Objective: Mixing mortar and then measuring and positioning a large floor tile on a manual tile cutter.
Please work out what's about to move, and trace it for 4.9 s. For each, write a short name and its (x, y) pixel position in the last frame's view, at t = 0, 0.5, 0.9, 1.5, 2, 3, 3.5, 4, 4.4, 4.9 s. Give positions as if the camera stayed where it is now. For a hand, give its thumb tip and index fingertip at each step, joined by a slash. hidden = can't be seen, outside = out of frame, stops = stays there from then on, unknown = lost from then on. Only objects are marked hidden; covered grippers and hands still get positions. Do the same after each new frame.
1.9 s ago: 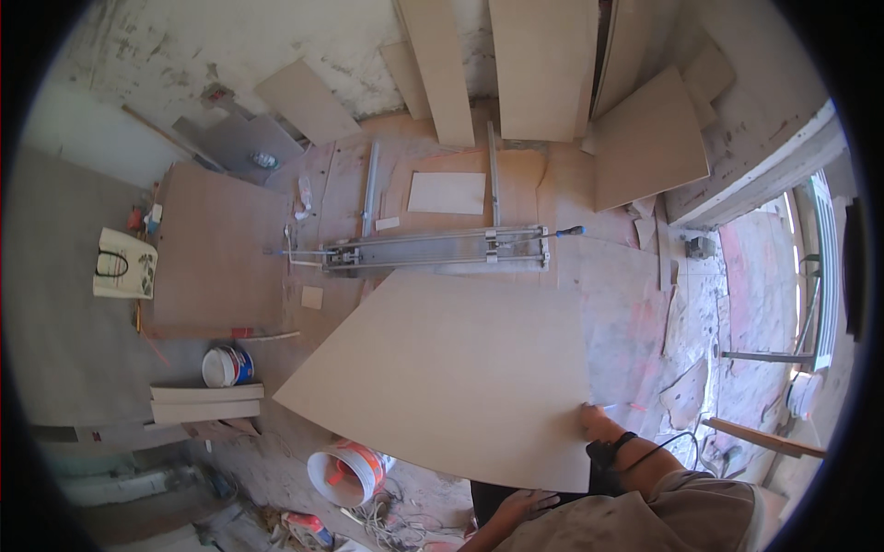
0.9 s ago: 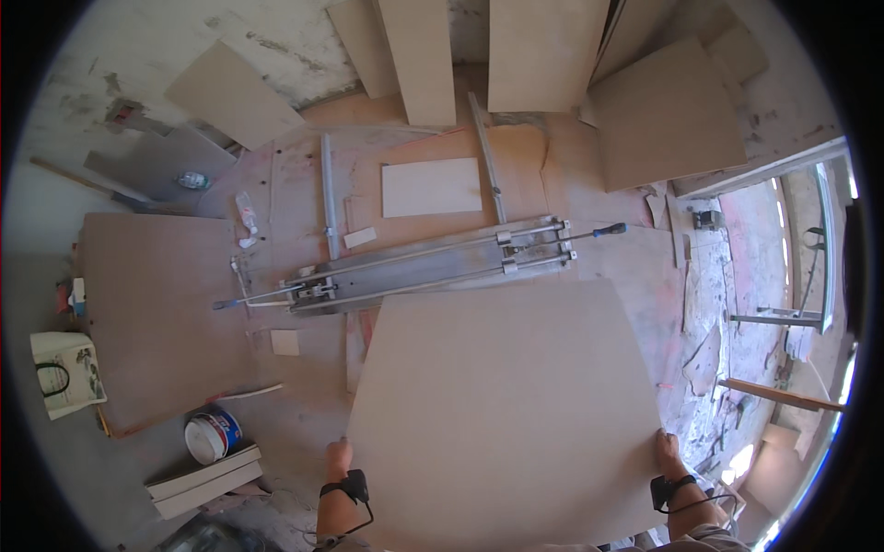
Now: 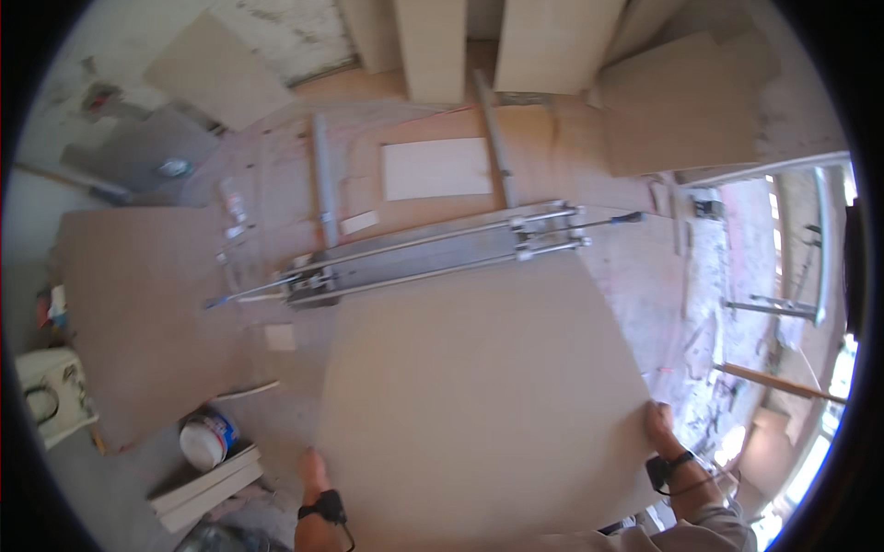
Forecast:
large beige floor tile: (477, 400) (480, 392) (493, 386) (479, 380) (480, 349) (457, 308) (457, 308) (463, 306) (453, 302) (450, 286)
left hand: (313, 450)/(314, 453) (324, 456)/(324, 457) (435, 521)/(443, 510) (493, 493)/(497, 488) (496, 456)/(500, 451) (465, 406)/(471, 402) (455, 404)/(462, 399) (465, 399)/(463, 393) (480, 400)/(454, 392) (477, 398)/(459, 392)
right hand: (648, 398)/(644, 406) (643, 388)/(642, 395) (626, 381)/(626, 375) (612, 384)/(612, 382) (601, 366)/(606, 371) (575, 320)/(576, 322) (571, 318)/(570, 325) (566, 316)/(568, 323) (585, 290)/(604, 290) (592, 273)/(603, 277)

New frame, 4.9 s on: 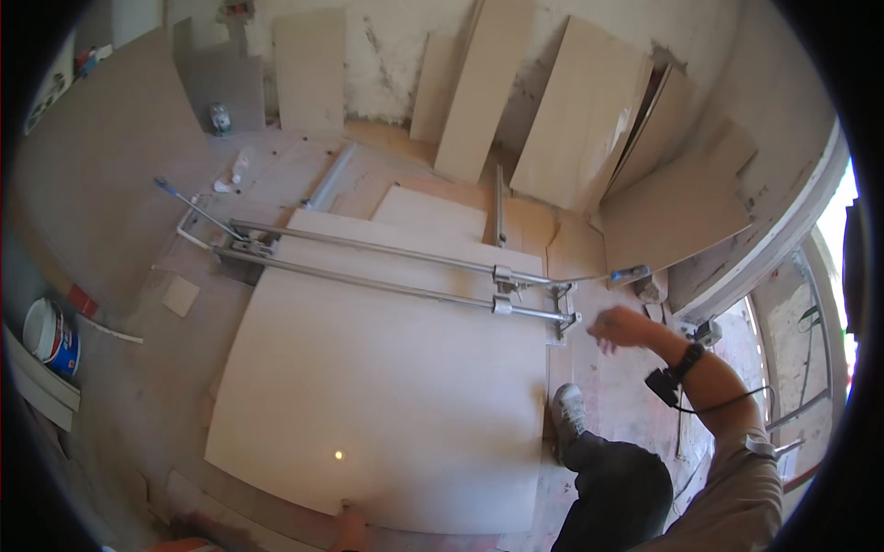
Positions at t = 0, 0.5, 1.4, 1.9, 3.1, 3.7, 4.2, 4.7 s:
large beige floor tile: (387, 366) (365, 400) (365, 390) (364, 388) (380, 392) (369, 382) (371, 371) (371, 371)
left hand: (368, 521)/(344, 504) (353, 525)/(336, 530) (321, 527)/(344, 538) (362, 532)/(335, 526) (361, 533)/(364, 536) (461, 536)/(454, 543) outside outside
right hand: (589, 327)/(601, 340) (517, 257)/(536, 258) (517, 257)/(533, 269) (526, 259)/(530, 269) (522, 267)/(524, 276) (511, 257)/(516, 266) (567, 234)/(572, 234) (609, 265)/(614, 274)

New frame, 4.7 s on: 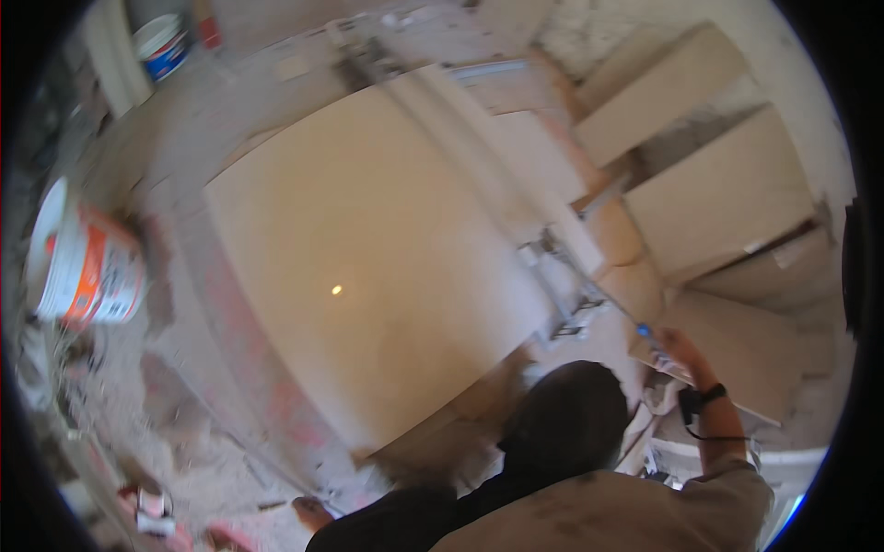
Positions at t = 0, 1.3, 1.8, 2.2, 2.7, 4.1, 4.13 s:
long metal ruler: (293, 483) (448, 353) (446, 354) (444, 353) (436, 361) (355, 379) (344, 386)
left hand: (311, 498)/(308, 496) (388, 398)/(404, 381) (391, 394)/(406, 378) (389, 392)/(404, 377) (386, 398)/(400, 381) (320, 450)/(320, 444) (313, 466)/(310, 458)
right hand: (656, 331)/(653, 344) (629, 350)/(635, 356) stops

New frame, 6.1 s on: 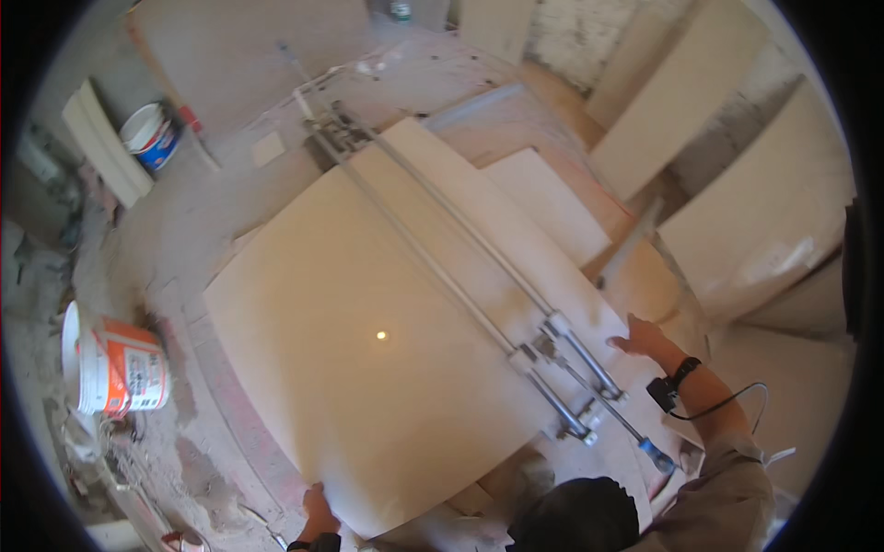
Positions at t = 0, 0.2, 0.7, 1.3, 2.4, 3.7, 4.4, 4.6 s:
large beige floor tile: (412, 320) (401, 317) (393, 320) (402, 325) (399, 327) (377, 325) (386, 324) (398, 324)
tile cutter sliding handle with blue grip: (610, 407) (610, 407) (610, 407) (610, 407) (624, 428) (384, 168) (419, 200) (534, 305)
left hand: (318, 482)/(324, 481) (310, 479)/(320, 479) (306, 480)/(315, 483) (299, 477)/(307, 501) (302, 463)/(311, 468) (324, 480)/(326, 485) (325, 471)/(323, 480) (322, 469)/(314, 482)
right hand: (608, 342)/(627, 312) (597, 352)/(618, 318) (596, 356)/(618, 322) (594, 351)/(610, 332) (656, 461)/(662, 462) (414, 195)/(436, 218) (461, 228)/(485, 247) (578, 351)/(594, 364)

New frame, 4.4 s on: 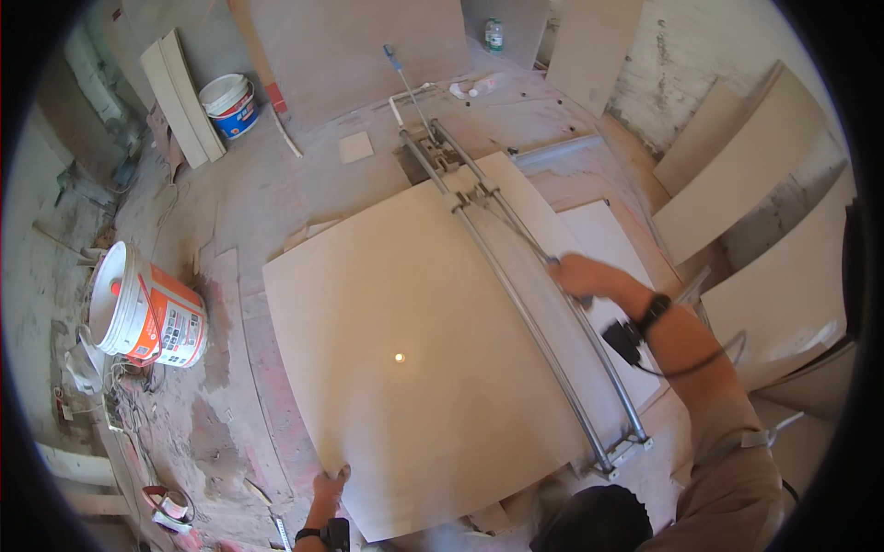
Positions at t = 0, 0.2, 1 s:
tile cutter sliding handle with blue grip: (518, 232) (597, 347) (654, 486)
left hand: (347, 463)/(340, 470) (345, 460)/(331, 471) (354, 442)/(339, 450)
right hand: (550, 265)/(566, 287) (625, 395)/(635, 410) (660, 440)/(670, 439)

